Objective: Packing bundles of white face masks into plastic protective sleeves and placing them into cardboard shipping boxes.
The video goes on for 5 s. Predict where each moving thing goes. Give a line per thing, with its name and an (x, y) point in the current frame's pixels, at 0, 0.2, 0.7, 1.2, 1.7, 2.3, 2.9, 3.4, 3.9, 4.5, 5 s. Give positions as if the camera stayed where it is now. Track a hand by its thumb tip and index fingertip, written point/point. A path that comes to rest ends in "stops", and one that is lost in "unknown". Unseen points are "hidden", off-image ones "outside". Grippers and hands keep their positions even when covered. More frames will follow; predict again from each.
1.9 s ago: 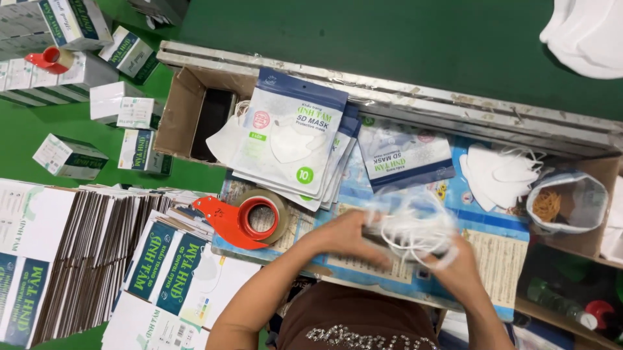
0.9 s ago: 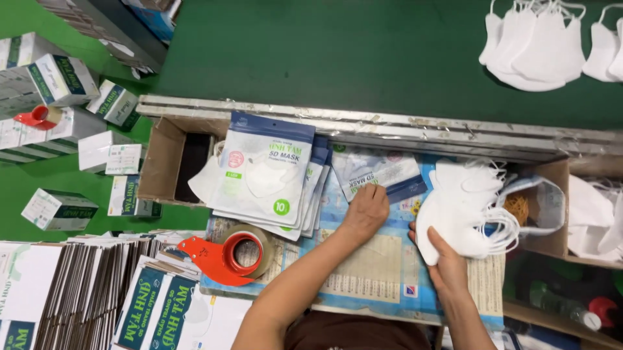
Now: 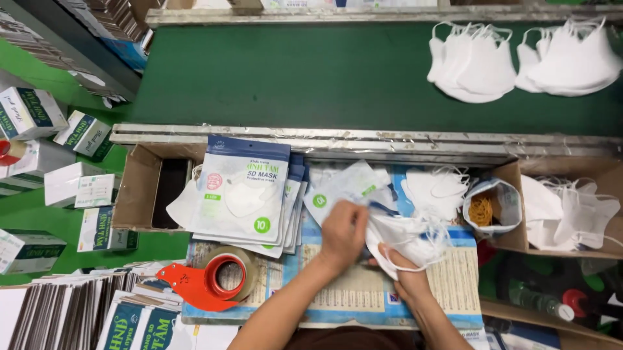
bundle of white face masks: (404, 241) (418, 244) hidden hidden hidden hidden hidden hidden hidden hidden hidden
blue and white mask pouch: (349, 194) (365, 204) (376, 248) (376, 287) (369, 300) (273, 210) (225, 208) (238, 195) stops
white printed cardboard box: (165, 329) (165, 329) (165, 329) (165, 329) (165, 329) (165, 329) (165, 329) outside outside outside outside
left hand: (364, 212)/(361, 214) (383, 242)/(379, 241) (399, 280)/(395, 259) (387, 279)/(386, 262) (370, 283)/(359, 283) (261, 202)/(229, 180) (212, 226)/(170, 213) outside outside outside outside
right hand: (385, 245)/(382, 233) (394, 244)/(392, 231) (395, 268)/(394, 246) (408, 275)/(407, 258) (384, 292)/(384, 283) (323, 189)/(323, 190) (318, 206)/(320, 189) outside outside outside outside

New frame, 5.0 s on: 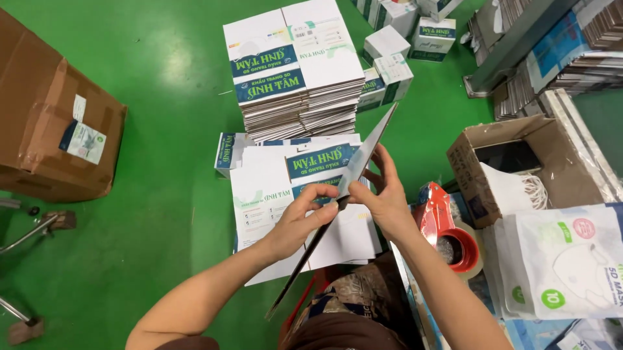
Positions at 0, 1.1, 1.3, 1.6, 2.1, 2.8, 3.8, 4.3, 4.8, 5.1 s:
white printed cardboard box: (339, 204) (320, 193) (309, 198) (304, 193) (337, 193) (322, 206) (312, 201) (323, 202) (334, 191) (325, 180)
red tape dispenser: (446, 235) (446, 235) (446, 235) (446, 235) (441, 234) (352, 188) (333, 180) (318, 164) (458, 299) (401, 230)
left hand: (330, 208)/(336, 194) (333, 232)/(316, 195) (320, 211)/(309, 190) (264, 129)/(261, 115) (334, 147)/(303, 155) (311, 158)/(309, 151) (287, 124)/(289, 128) (290, 178)/(294, 163) (290, 172)/(292, 162) (298, 166)/(291, 170)
right hand: (352, 184)/(375, 144) (392, 200)/(384, 166) (352, 225)/(350, 190) (319, 236)/(325, 203) (407, 257)/(445, 236) (374, 205)/(378, 181) (343, 190)/(354, 161) (319, 159)/(330, 145) (470, 298)/(471, 268) (385, 250)/(401, 228)

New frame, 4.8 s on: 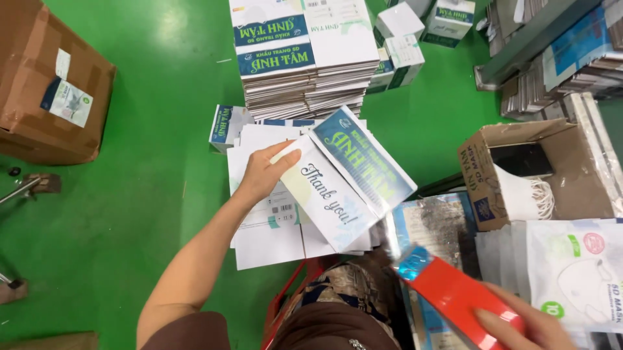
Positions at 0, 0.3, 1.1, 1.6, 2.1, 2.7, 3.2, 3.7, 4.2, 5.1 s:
white printed cardboard box: (346, 180) (337, 167) (327, 183) (431, 236) outside stops
red tape dispenser: (458, 297) (410, 225) (430, 252) stops
left hand: (296, 155)/(299, 144) (307, 149)/(296, 153) (228, 152)/(247, 149) unknown
right hand: (473, 298)/(474, 267) (391, 244)/(409, 223) (328, 261)/(328, 248) outside outside outside outside outside outside outside

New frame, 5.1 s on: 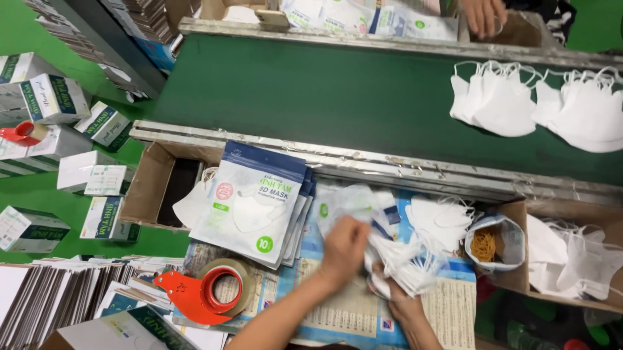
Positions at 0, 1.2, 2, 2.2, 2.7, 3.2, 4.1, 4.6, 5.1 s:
blue and white mask pouch: (350, 212) (394, 320) (363, 315) (336, 304) (264, 193) hidden hidden hidden hidden
stack of filled mask pouches: hidden hidden hidden hidden (270, 217) (255, 193) (240, 322) outside outside
bundle of white face masks: (494, 100) (494, 100) (494, 100) (494, 100) (494, 100) (494, 100) (494, 100) (401, 98) (404, 78)
left hand: (366, 230)/(363, 231) (389, 334)/(385, 314) (356, 286)/(350, 281) (323, 262)/(319, 258) (239, 184)/(223, 183) (230, 185)/(221, 187) (222, 339)/(229, 340) unknown
right hand: (381, 265)/(381, 255) (395, 322)/(402, 297) (384, 325)/(384, 316) (370, 311)/(368, 301) (322, 210)/(321, 199) (257, 209)/(266, 186) outside/(316, 279) (368, 111)/(400, 78) (395, 93)/(388, 77)

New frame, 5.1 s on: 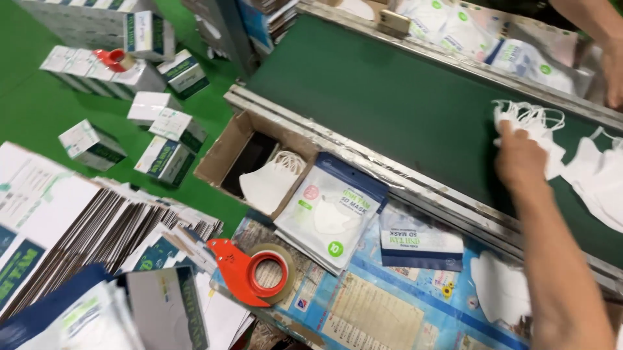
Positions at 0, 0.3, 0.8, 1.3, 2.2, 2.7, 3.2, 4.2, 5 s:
stack of filled mask pouches: (73, 316) (106, 342) outside outside stops
bundle of white face masks: (529, 138) (453, 226) (422, 316) outside outside (476, 339) outside outside hidden
blue and white mask pouch: (421, 238) (421, 238) (421, 238) (421, 238) (421, 238) (417, 254) (410, 250) (420, 306) (365, 340)
left hand: (38, 325)/(44, 322) (117, 329)/(116, 333) (98, 310)/(94, 311) outside/(393, 337) outside (414, 290)/(420, 283) (413, 282)/(412, 281) outside outside
right hand: (504, 148)/(503, 129) (479, 246)/(496, 207) (440, 317)/(447, 293) outside/(430, 328) outside/(408, 349) (450, 333)/(443, 318) (429, 348)/(444, 330) outside/(450, 339) outside

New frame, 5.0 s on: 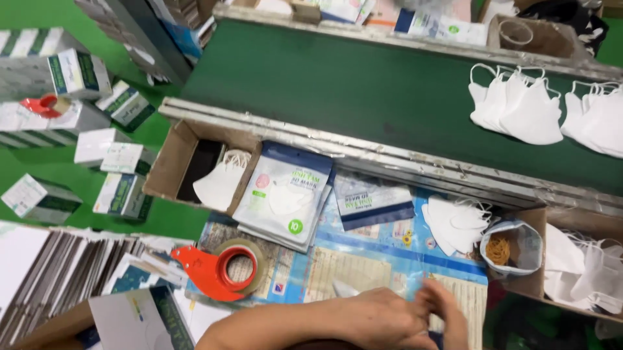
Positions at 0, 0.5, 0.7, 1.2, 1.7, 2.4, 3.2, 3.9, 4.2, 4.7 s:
blue and white mask pouch: (350, 292) (416, 334) (410, 332) (357, 276) (307, 192) hidden hidden hidden hidden hidden
stack of filled mask pouches: (285, 196) (285, 196) (285, 196) (285, 196) (305, 201) (360, 235) (327, 253) outside outside (128, 323)
left hand: (429, 348)/(414, 331) (418, 328)/(409, 322) (422, 323)/(418, 316) (344, 234)/(341, 230) (285, 173)/(272, 165) (319, 265)/(288, 191) (286, 259)/(306, 245) outside (140, 345)/(133, 341) (127, 328)/(112, 315)
right hand: (416, 318)/(433, 287) (426, 337)/(428, 324) (417, 324)/(419, 314) (392, 301)/(388, 296) (331, 209)/(327, 206) (379, 271)/(364, 267) (371, 257)/(369, 238) (365, 241)/(369, 233) (357, 256)/(358, 244) (392, 105)/(430, 62)

